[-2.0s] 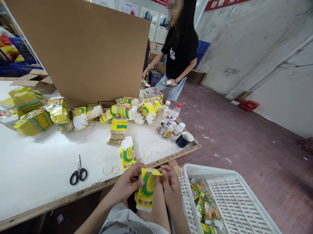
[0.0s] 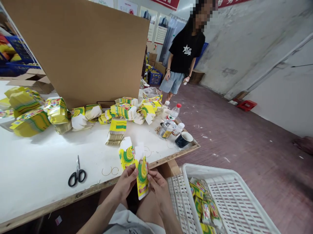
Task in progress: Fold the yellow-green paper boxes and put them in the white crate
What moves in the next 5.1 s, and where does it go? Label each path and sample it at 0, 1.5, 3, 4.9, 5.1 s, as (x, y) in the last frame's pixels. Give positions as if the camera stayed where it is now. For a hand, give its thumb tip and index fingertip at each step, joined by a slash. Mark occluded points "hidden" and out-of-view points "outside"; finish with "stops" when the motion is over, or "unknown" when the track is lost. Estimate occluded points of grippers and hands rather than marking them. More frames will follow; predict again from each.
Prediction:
yellow-green paper box: (142, 174) (150, 190) (209, 180) hidden hidden
yellow-green paper box: (127, 155) (127, 155) (128, 155) (143, 176) (145, 192)
left hand: (139, 169)/(143, 165) (147, 186)/(147, 166) (131, 174)/(135, 160) (139, 172)/(136, 158) (142, 184)/(141, 169)
right hand: (147, 175)/(146, 172) (160, 170)/(159, 166) (194, 174)/(198, 169) unknown

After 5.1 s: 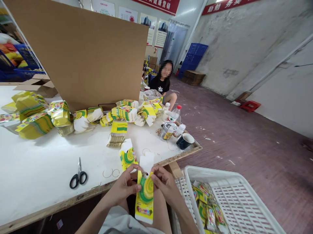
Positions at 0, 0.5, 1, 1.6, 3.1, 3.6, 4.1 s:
yellow-green paper box: (145, 194) (149, 189) (150, 192) hidden hidden hidden hidden
yellow-green paper box: (128, 156) (128, 156) (128, 156) (129, 158) (143, 185) (144, 186) (145, 189)
left hand: (142, 186)/(142, 171) (148, 186)/(150, 169) (149, 186)/(151, 169) (131, 175)/(130, 157) (142, 183)/(140, 168) (144, 183)/(144, 168) (146, 184)/(146, 166)
right hand: (151, 174)/(151, 174) (156, 174)/(154, 167) (153, 177)/(151, 170) (188, 177)/(190, 173) unknown

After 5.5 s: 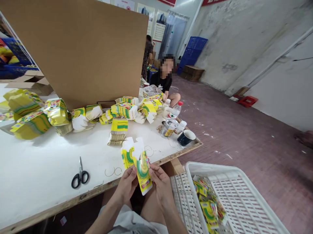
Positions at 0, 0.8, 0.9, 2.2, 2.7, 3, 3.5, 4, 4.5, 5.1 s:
yellow-green paper box: (143, 170) (147, 170) (148, 171) (151, 187) (156, 190) (200, 179) hidden hidden hidden hidden
yellow-green paper box: (128, 155) (128, 155) (128, 155) (128, 155) (128, 155) (131, 153) (140, 161) (142, 170) (146, 171) (151, 188)
left hand: (137, 167)/(140, 163) (144, 168)/(141, 160) (145, 171)/(140, 156) (150, 182)/(151, 166) (155, 177)/(158, 170) (143, 170)/(142, 159) (136, 168)/(132, 156) (140, 168)/(144, 165) (143, 170)/(137, 156) (149, 180)/(150, 163)
right hand: (150, 169)/(150, 167) (151, 173)/(151, 175) (152, 174)/(154, 165) (153, 176)/(152, 165) (158, 173)/(158, 172) (196, 173)/(197, 169) (148, 162)/(148, 159) (148, 173)/(148, 171) (151, 173)/(152, 166) (161, 168)/(159, 162)

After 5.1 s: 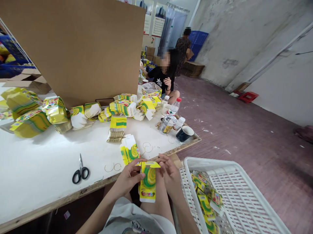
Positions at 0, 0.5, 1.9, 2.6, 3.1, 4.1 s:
yellow-green paper box: (130, 151) (130, 151) (138, 165) (145, 176) (147, 180) (189, 172)
left hand: (147, 174)/(148, 158) (147, 173)/(149, 159) (136, 162)/(140, 158) (145, 174)/(143, 163) (147, 175)/(147, 162) (138, 169)/(138, 157)
right hand: (159, 162)/(157, 157) (151, 171)/(151, 161) (147, 165)/(145, 161) (151, 169)/(150, 161) (155, 165)/(154, 161) (176, 165)/(176, 159)

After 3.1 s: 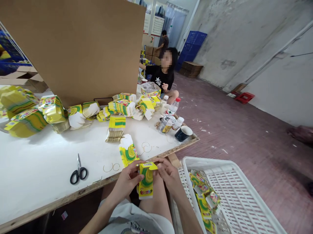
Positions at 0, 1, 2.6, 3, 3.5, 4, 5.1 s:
yellow-green paper box: (146, 180) (189, 172) hidden hidden hidden hidden hidden
yellow-green paper box: (128, 151) (130, 153) (141, 168) (147, 181) (148, 179) (149, 180) hidden
yellow-green paper box: hidden hidden (128, 151) (128, 151) (128, 151) (128, 151) (138, 159)
left hand: (146, 176)/(146, 162) (137, 169)/(137, 157) (140, 164)/(133, 153) (143, 176)/(142, 162) (146, 174)/(147, 162) (148, 176)/(145, 162) (131, 161)/(129, 153)
right hand: (154, 165)/(153, 161) (175, 165)/(174, 159) unknown

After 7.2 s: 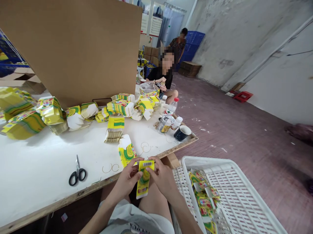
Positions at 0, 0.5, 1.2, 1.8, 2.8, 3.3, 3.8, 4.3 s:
yellow-green paper box: (145, 177) (149, 182) (149, 181) (147, 178) hidden hidden hidden hidden
yellow-green paper box: (127, 151) (127, 151) (127, 151) (127, 151) (131, 161) (133, 163) (136, 164) (141, 170)
left hand: (144, 172)/(145, 160) (149, 172)/(147, 164) (148, 172)/(148, 163) (147, 173)/(148, 168) (126, 161)/(126, 158) (129, 161)/(131, 157) (136, 163)/(138, 160) (139, 170)/(138, 158)
right hand: (148, 168)/(147, 160) (153, 164)/(152, 163) (155, 166)/(155, 161) (155, 169)/(152, 169) unknown

